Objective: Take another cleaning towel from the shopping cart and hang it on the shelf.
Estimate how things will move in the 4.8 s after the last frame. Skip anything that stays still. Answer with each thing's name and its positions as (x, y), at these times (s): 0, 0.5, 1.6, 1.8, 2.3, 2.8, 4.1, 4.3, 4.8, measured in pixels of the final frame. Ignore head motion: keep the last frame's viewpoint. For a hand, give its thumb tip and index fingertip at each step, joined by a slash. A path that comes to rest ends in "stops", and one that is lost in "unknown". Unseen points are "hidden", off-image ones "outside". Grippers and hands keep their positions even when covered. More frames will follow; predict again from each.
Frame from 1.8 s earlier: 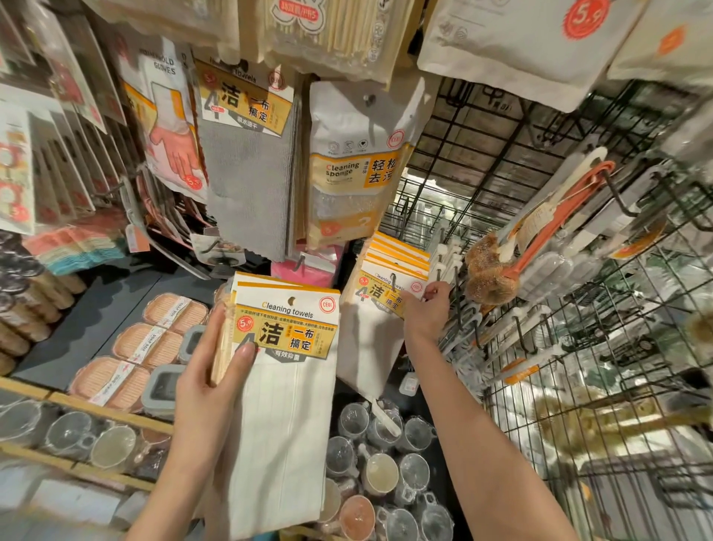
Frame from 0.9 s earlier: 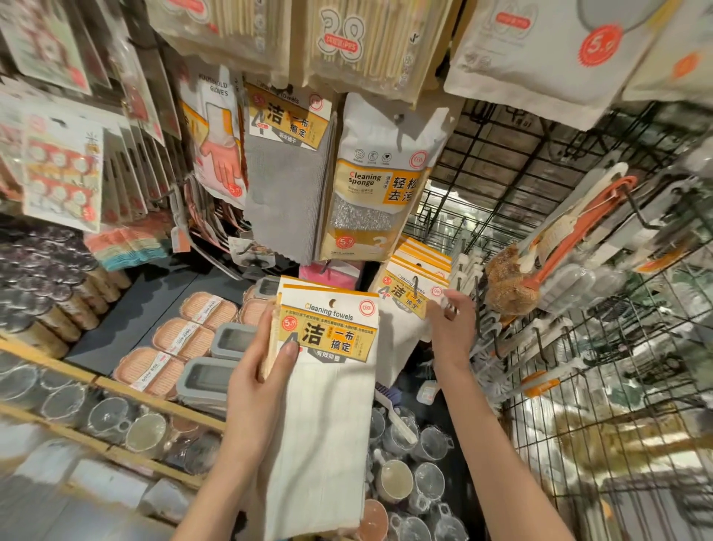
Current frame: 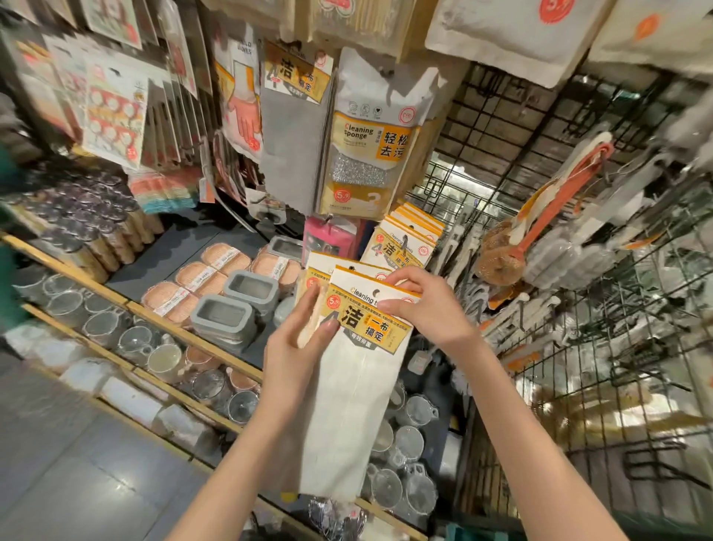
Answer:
white cleaning towel pack with yellow label: (352, 382) (334, 301) (366, 252) (368, 253) (371, 251) (371, 257) (378, 239) (379, 229) (379, 229)
white cleaning towel pack with yellow label: (315, 279) (279, 296) (283, 292) (285, 293) (291, 296) (286, 298) (302, 300) (310, 306) (331, 333)
left hand: (336, 321)/(316, 282) (284, 279)/(268, 232) (285, 272)/(269, 228) (287, 275)/(272, 229) (294, 279)/(280, 234) (289, 282)/(276, 237) (305, 282)/(293, 236) (313, 286)/(302, 241) (332, 310)/(323, 257)
right hand: (376, 304)/(384, 285) (399, 273)/(405, 261) (406, 254)/(407, 245) (406, 256)/(407, 247) (405, 253)/(409, 250) (413, 252)/(410, 243) (419, 246)/(425, 237) (413, 244)/(414, 239) (360, 270)/(359, 257)

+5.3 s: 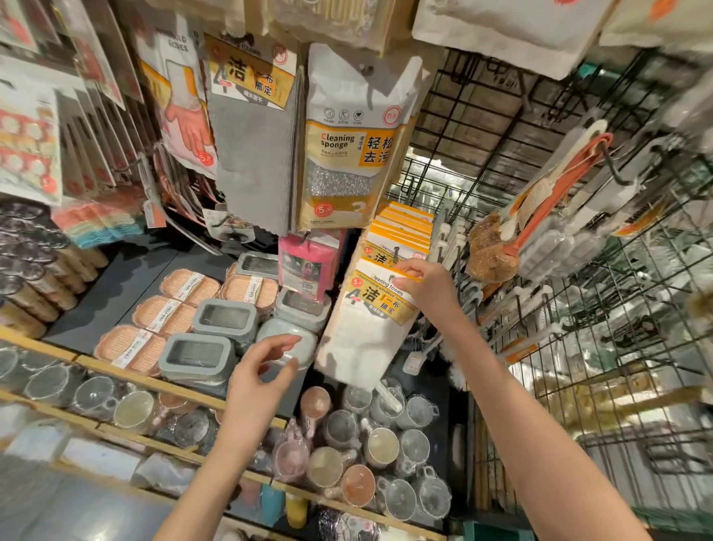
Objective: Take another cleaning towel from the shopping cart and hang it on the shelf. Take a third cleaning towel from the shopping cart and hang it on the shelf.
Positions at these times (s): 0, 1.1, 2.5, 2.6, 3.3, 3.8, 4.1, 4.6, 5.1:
white cleaning towel pack with yellow label: (368, 326) (375, 288) (407, 344) (407, 344) hidden hidden hidden hidden hidden
left hand: (294, 362)/(303, 341) (283, 343)/(291, 321) (191, 515)/(160, 451) outside unknown
right hand: (393, 279)/(392, 269) (401, 255)/(405, 251) (303, 449)/(310, 365) outside/(269, 429) unknown

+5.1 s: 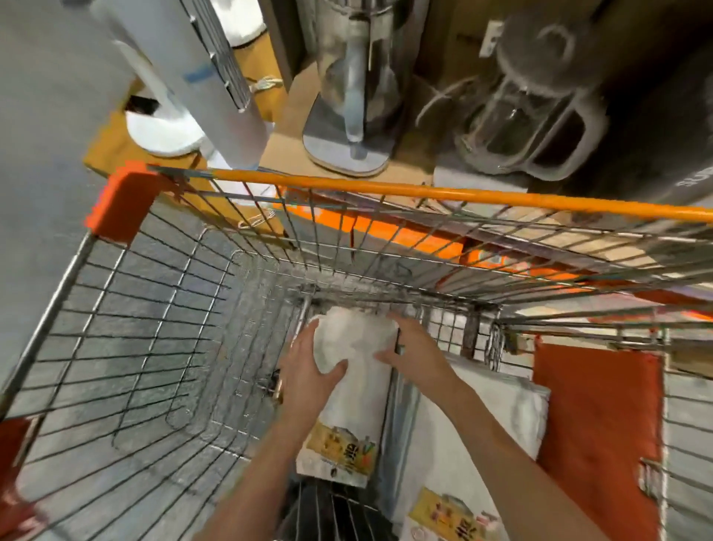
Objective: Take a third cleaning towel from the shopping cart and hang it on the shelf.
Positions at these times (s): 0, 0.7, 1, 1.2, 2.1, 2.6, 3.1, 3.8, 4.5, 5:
white cleaning towel pack with yellow label: (349, 396) (342, 393) (341, 395) (342, 397) (327, 378) hidden hidden hidden hidden hidden
left hand: (349, 360)/(318, 316) (349, 347)/(312, 316) (348, 351)/(308, 316) (347, 352)/(312, 311) (357, 293)/(283, 161) unknown
right hand: (373, 351)/(383, 312) (352, 345)/(366, 305) (351, 348)/(365, 313) (352, 350)/(364, 316) (385, 283)/(393, 206) unknown

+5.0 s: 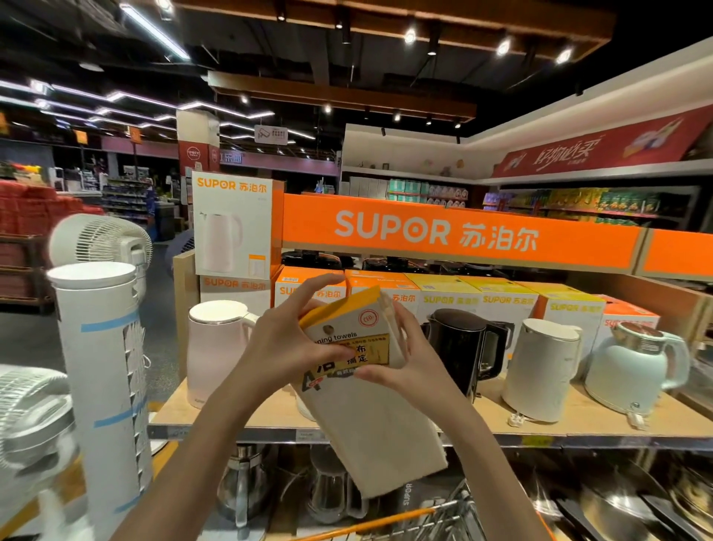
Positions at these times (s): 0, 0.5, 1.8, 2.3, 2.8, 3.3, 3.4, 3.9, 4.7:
white cleaning towel pack with yellow label: (365, 396) (366, 394) outside hidden hidden hidden hidden hidden hidden
left hand: (356, 352)/(347, 279) (353, 334)/(316, 260) outside/(433, 480) unknown
right hand: (348, 369)/(385, 292) (368, 343)/(390, 306) outside unknown

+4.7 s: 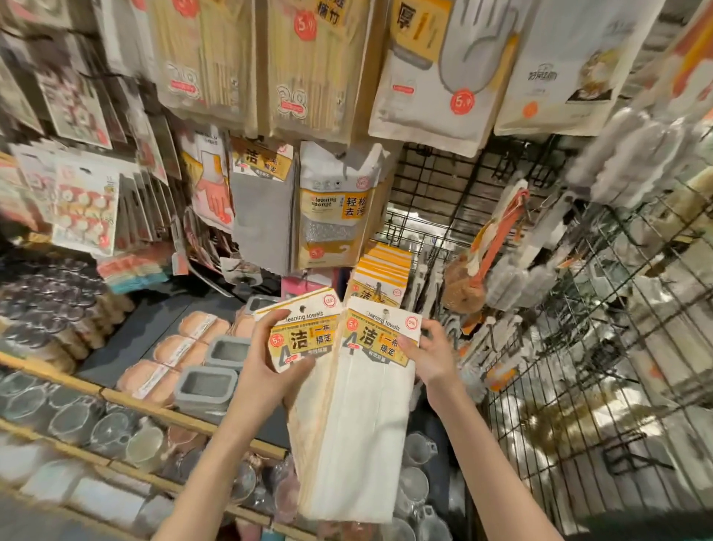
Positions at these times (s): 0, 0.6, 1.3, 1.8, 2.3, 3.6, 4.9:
white cleaning towel pack with yellow label: (363, 407) (362, 356) (365, 326) (366, 324) hidden hidden hidden
white cleaning towel pack with yellow label: (305, 390) (278, 341) (290, 343) (310, 356) (315, 363) (363, 341) (368, 330)
left hand: (314, 360)/(295, 315) (273, 319)/(263, 276) (283, 323)/(272, 277) (306, 327)/(288, 272) (313, 329)/(296, 284) (260, 306)/(255, 276) (261, 312)/(257, 282)
right hand: (397, 338)/(408, 324) (386, 313)/(395, 302) (390, 302)/(406, 301) (362, 285)/(360, 280) (341, 301)/(355, 284) (387, 304)/(386, 293) (392, 295)/(393, 289)

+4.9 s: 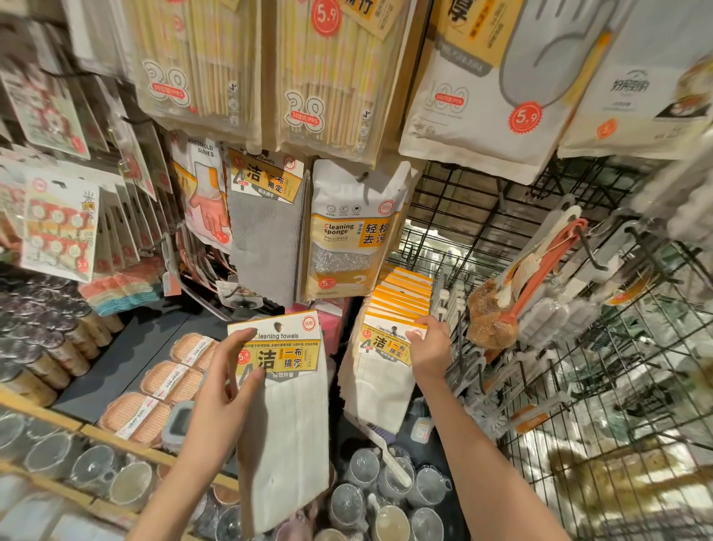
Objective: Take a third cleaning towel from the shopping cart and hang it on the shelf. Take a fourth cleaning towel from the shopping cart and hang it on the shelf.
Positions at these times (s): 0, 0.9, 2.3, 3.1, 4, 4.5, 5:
white cleaning towel pack with yellow label: (384, 370) (396, 391) hidden hidden hidden hidden hidden
white cleaning towel pack with yellow label: (283, 415) (329, 433) (381, 375) (377, 366) (391, 506) hidden hidden
left hand: (264, 369)/(259, 333) (317, 379)/(322, 341) (297, 376)/(307, 366) (280, 363)/(285, 347) outside unknown
right hand: (412, 330)/(414, 324) (368, 329)/(362, 320) (402, 330)/(409, 322) (413, 314)/(414, 308) outside unknown

